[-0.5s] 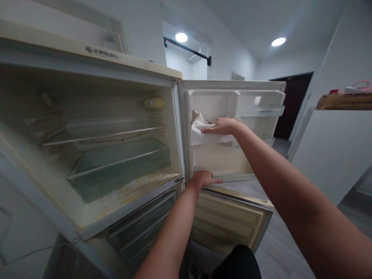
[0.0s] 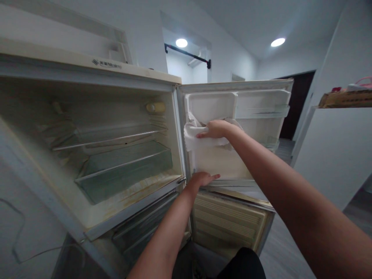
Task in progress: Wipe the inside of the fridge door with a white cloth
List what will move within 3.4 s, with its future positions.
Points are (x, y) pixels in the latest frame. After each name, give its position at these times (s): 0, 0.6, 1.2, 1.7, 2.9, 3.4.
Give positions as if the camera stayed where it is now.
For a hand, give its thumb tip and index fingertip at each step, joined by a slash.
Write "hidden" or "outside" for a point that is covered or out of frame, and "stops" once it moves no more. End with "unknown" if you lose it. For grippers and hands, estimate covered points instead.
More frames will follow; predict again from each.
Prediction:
white cloth: (201, 135) (199, 135) (216, 123) hidden (208, 109) (195, 132)
right hand: (196, 137)/(207, 134) (195, 132)/(200, 134) (214, 113)/(217, 120) unknown

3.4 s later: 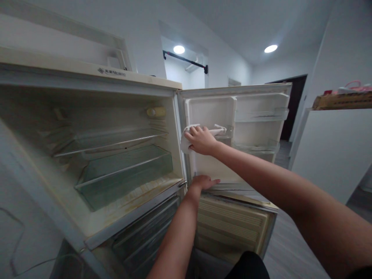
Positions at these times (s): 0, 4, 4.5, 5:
white cloth: (196, 136) (251, 102) (247, 108) (243, 115)
left hand: (221, 181)/(210, 186) (217, 183)/(208, 189) (216, 183)/(207, 189) (214, 185)/(206, 190)
right hand: (190, 145)/(186, 136) (255, 103)/(256, 105) (247, 108)/(246, 112) unknown

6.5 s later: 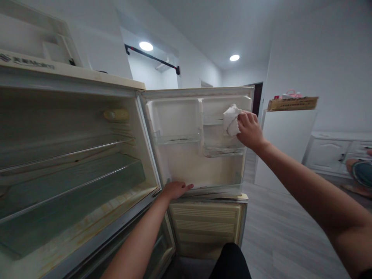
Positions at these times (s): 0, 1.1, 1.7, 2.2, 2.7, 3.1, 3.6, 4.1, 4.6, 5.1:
white cloth: (232, 120) (215, 137) (212, 142) (209, 146) (229, 137) (205, 154) (237, 154) (214, 164) (190, 172) (170, 155)
fridge door with clear shelves: (200, 144) (202, 143) (202, 142) (201, 141) (201, 141) (199, 141) (198, 139) (199, 139) (202, 138) (203, 137)
left hand: (193, 185)/(184, 194) (193, 185)/(184, 194) (194, 184)/(185, 193) (194, 185)/(185, 193) (193, 187)/(184, 194) (193, 187)/(185, 194) (194, 184)/(186, 192) (194, 187)/(185, 194) (187, 192)/(184, 190) (186, 189)/(181, 194)
right hand: (235, 131)/(230, 124) (212, 138)/(216, 138) unknown

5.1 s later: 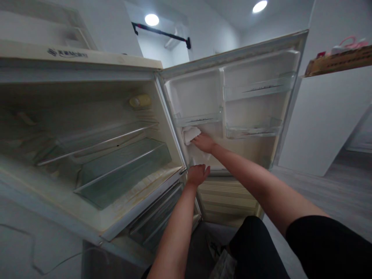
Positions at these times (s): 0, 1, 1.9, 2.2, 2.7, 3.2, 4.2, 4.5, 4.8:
white cloth: (192, 136) (229, 146) (190, 148) (210, 158) (222, 159) (199, 164) (236, 175) (236, 189) (238, 199)
left hand: (210, 167)/(205, 171) (209, 167)/(204, 172) (208, 166)/(204, 171) (208, 167)/(204, 171) (210, 166)/(206, 171) (208, 168)/(204, 171) (232, 171)/(231, 170) (238, 188)/(232, 183) (233, 187)/(235, 186)
right hand: (193, 144)/(187, 142) (242, 149)/(231, 142) (200, 154)/(189, 148) (225, 159)/(215, 160) (232, 159)/(223, 162) (211, 167)/(205, 168) (233, 183)/(235, 184) (236, 193)/(236, 192) (237, 192)/(235, 192)

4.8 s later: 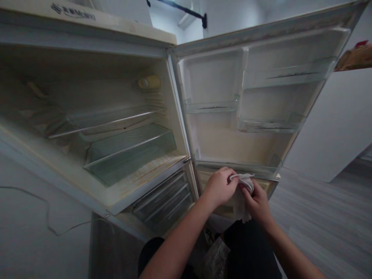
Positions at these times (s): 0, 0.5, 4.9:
white cloth: (242, 194) (230, 201) hidden
fridge door with clear shelves: (240, 109) (240, 109) (234, 113)
left hand: (239, 181)/(240, 181) (233, 177)/(235, 182) (191, 180)/(184, 171)
right hand: (242, 187)/(240, 186) (245, 179)/(243, 183) unknown

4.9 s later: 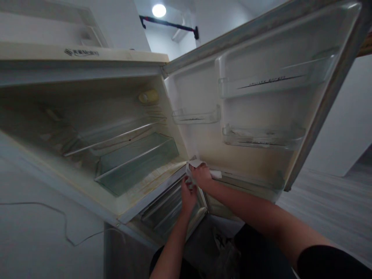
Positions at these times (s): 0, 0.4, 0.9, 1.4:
white cloth: hidden (225, 174) (245, 168) (249, 169)
fridge door with clear shelves: (230, 116) (231, 116) (234, 108) (232, 109)
left hand: (195, 185)/(187, 176) (209, 179)/(201, 165) (217, 178)/(213, 162) (219, 177)/(214, 162)

